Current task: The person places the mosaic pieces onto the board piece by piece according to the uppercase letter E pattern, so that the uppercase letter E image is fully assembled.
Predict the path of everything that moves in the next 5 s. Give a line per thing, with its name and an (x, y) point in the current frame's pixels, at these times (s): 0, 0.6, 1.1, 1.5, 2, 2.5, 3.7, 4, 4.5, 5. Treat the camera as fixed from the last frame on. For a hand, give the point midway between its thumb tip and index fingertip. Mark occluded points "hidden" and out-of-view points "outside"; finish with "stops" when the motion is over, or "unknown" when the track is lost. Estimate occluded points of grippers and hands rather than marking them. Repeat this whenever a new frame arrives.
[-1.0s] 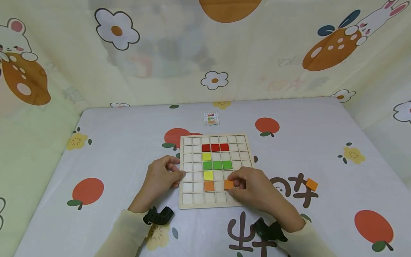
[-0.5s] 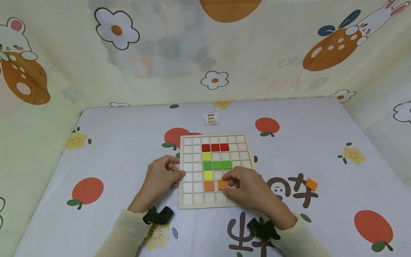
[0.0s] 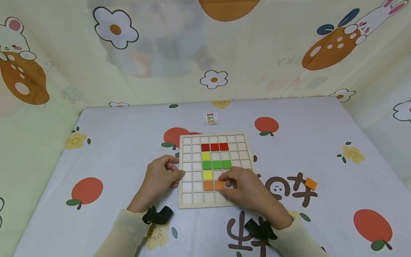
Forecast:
orange square mosaic tile: (311, 183) (311, 183) (311, 183) (311, 183) (311, 183) (311, 183) (310, 184) (303, 184) (291, 186) (273, 182)
right hand: (227, 185) (226, 185) (226, 185) (226, 184) (227, 185) (245, 177) (307, 182) (302, 181) (294, 185) (277, 181)

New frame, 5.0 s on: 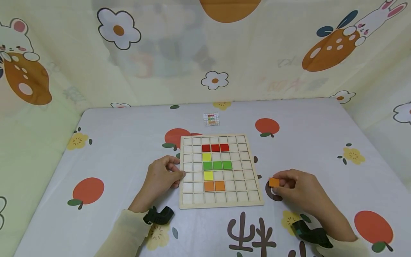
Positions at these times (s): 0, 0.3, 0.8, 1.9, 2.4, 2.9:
orange square mosaic tile: (274, 183) (255, 180) (235, 183) (230, 185) (231, 185) hidden
right hand: (278, 182) (260, 180) (241, 183) (237, 184) (237, 184) unknown

